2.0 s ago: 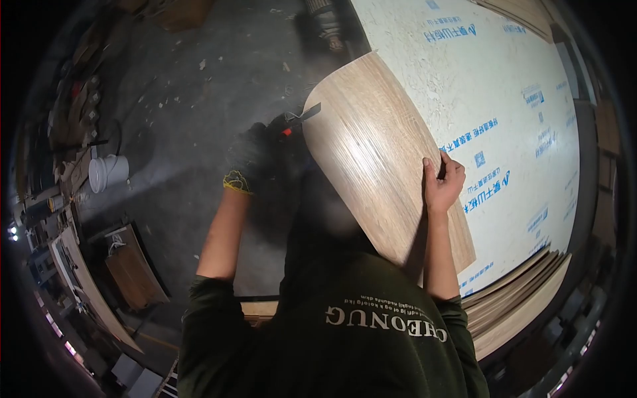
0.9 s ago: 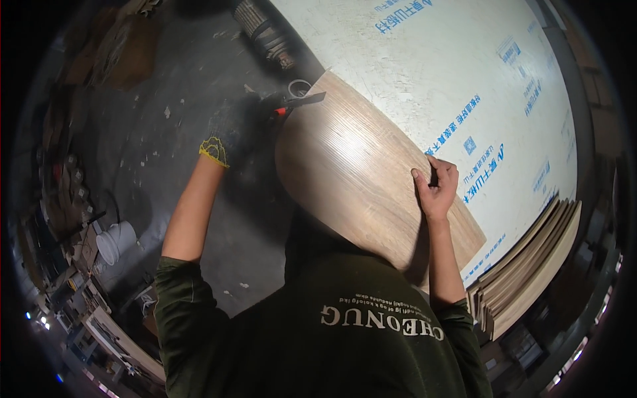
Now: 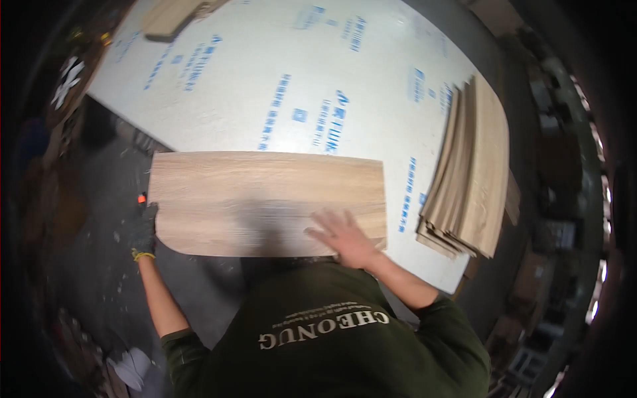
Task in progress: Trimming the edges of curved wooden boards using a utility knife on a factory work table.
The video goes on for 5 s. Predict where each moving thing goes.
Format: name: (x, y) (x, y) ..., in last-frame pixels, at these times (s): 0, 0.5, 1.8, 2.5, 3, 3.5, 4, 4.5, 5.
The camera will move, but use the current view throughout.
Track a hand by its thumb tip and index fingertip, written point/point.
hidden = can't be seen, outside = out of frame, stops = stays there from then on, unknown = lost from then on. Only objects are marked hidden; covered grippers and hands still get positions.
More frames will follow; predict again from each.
wooden board with a rounded corner: (269, 204) (326, 144) (333, 156) (333, 154) (333, 153) (303, 173) (301, 178) stops
orange and black utility knife: (142, 199) (236, 275) (284, 261) (276, 260) (263, 235) (183, 203) (215, 239) (207, 230) (185, 231)
left hand: (154, 204)/(147, 199) (248, 279)/(234, 267) (279, 277)/(271, 259) (271, 266)/(266, 266) (273, 236)/(273, 228) (199, 214)/(197, 211) (218, 243)/(204, 232) (209, 235)/(195, 225) (192, 235)/(190, 234)
right hand: (338, 248)/(309, 228) (280, 189)/(271, 160) (317, 143)/(322, 116) (318, 145)/(322, 117) (318, 140)/(317, 117) (275, 154)/(272, 135) (247, 163)/(247, 159) (246, 164)/(246, 163) (243, 168)/(242, 162)

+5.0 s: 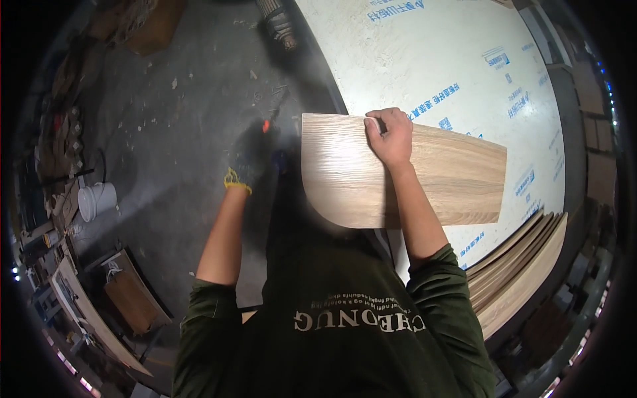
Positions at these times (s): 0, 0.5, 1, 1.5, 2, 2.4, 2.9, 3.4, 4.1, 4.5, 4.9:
wooden board with a rounded corner: (403, 174) (405, 173) (404, 172) (405, 171) (406, 173) (405, 174) (405, 173) (406, 158) (401, 152) stops
orange and black utility knife: (266, 126) (238, 149) (240, 138) (303, 116) (298, 118) (267, 217) (260, 165) (304, 221) (253, 155) (251, 143) (309, 181)
left hand: (270, 135)/(267, 133) (293, 135)/(291, 130) (287, 118)/(284, 114) (312, 118)/(317, 104) (301, 121)/(306, 105) (317, 237)/(330, 230) (307, 138)/(318, 122) (296, 175)/(297, 163) (292, 155)/(299, 137) (303, 126)/(303, 115) (321, 197)/(318, 192)
right hand: (368, 123)/(371, 117) (406, 147)/(417, 127) (405, 147)/(417, 127) (408, 146)/(419, 127) (408, 146)/(419, 127) (407, 145)/(418, 127) (406, 145)/(417, 126) (432, 137)/(448, 123) (427, 148)/(445, 133) stops

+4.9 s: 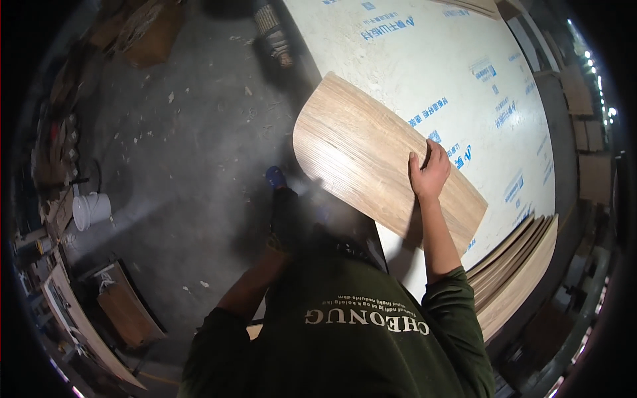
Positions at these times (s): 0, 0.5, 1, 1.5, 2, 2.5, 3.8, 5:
wooden board with a rounded corner: (390, 164) (392, 167) (393, 167) (386, 161) (383, 158) (386, 158) (382, 169) (389, 178)
orange and black utility knife: (304, 194) (279, 226) hidden hidden hidden (310, 208) (313, 107) (316, 298)
left hand: (316, 209)/(313, 205) (273, 203)/(272, 192) (290, 149)/(290, 132) (316, 174)/(311, 154) (301, 108)/(305, 91) (343, 185)/(355, 168) (320, 108)/(330, 96) (352, 298)/(362, 290)
right hand: (416, 154)/(431, 141) (328, 183)/(301, 159) (333, 165)/(343, 129) (441, 180)/(461, 171) (429, 198)/(452, 187) (429, 196)/(452, 186) (400, 257)/(429, 236) (386, 271)/(420, 238)

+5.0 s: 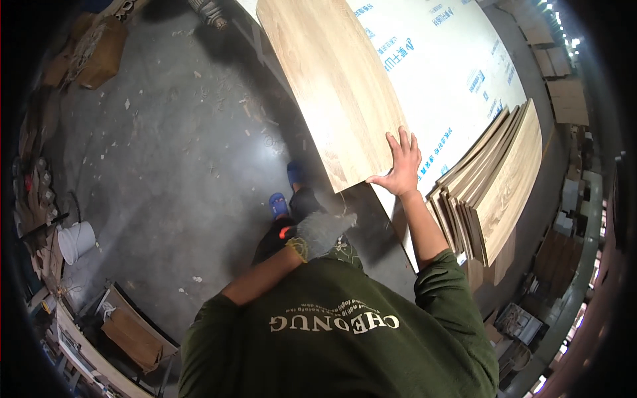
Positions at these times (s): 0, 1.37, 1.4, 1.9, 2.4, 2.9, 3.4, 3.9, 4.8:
wooden board with a rounded corner: (333, 80) (337, 83) (337, 84) (336, 80) (336, 77) (330, 63) (332, 58) (329, 68) (321, 68)
orange and black utility knife: (294, 230) (290, 235) (293, 245) (260, 155) (233, 213) (251, 215) (213, 128) (275, 57) (271, 204)
left hand: (334, 218)/(343, 208) (339, 236)/(336, 235) (338, 237)/(336, 236) (304, 132)/(313, 120) (238, 189)/(242, 184) (248, 195)/(256, 186) (218, 103)/(230, 99) (275, 63)/(284, 52) (304, 207)/(305, 200)

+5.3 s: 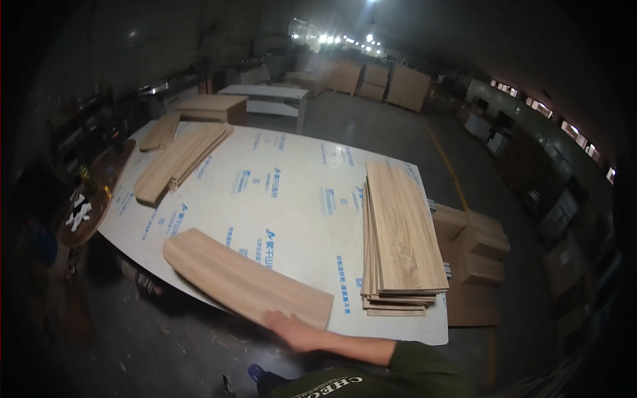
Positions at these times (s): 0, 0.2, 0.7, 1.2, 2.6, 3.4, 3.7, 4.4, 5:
wooden board with a rounded corner: (244, 284) (248, 254) (251, 241) (233, 271) (237, 282) (244, 293) stops
orange and black utility knife: hidden hidden hidden hidden (205, 363) (280, 380) (292, 367) (285, 363) (274, 359)
left hand: (227, 374)/(224, 367) (216, 363)/(215, 357) (195, 352)/(196, 349) (183, 361)/(185, 363) (208, 359)/(211, 357) (289, 378)/(281, 373) (300, 364)/(287, 356) (289, 360)/(276, 353) (278, 355)/(266, 349)
right hand: (286, 333)/(266, 314) (314, 285)/(307, 270) (288, 247)/(294, 240) (294, 319)/(298, 311) (300, 351)/(278, 337) (299, 306)/(297, 285) stops

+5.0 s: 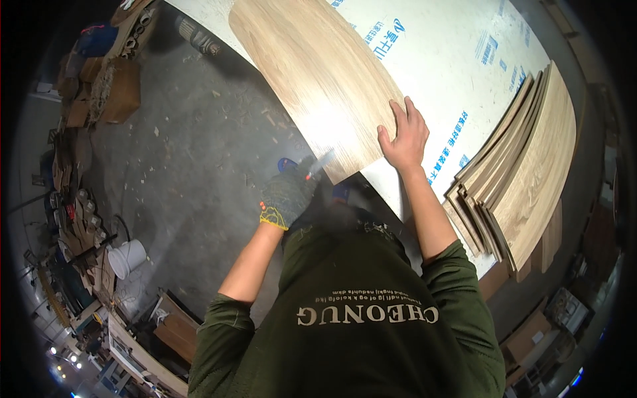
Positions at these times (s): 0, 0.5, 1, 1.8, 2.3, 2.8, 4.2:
wooden board with a rounded corner: (314, 82) (313, 80) (316, 76) (321, 81) (318, 64) (333, 81) (354, 69)
orange and black utility knife: (308, 178) (256, 101) (284, 211) (301, 201) (265, 203) (219, 172) (198, 78)
left hand: (316, 177)/(307, 159) (257, 98)/(255, 87) (324, 191)/(329, 177) (337, 195)/(338, 187) (268, 197)/(266, 187) (226, 169)/(225, 161) (219, 44)/(224, 28)
right hand: (382, 128)/(394, 102) (381, 129)/(392, 102) (382, 129)/(393, 103) (389, 129)/(401, 103) (306, 139)/(297, 100) (336, 165)/(322, 130) (277, 53)/(283, 37)

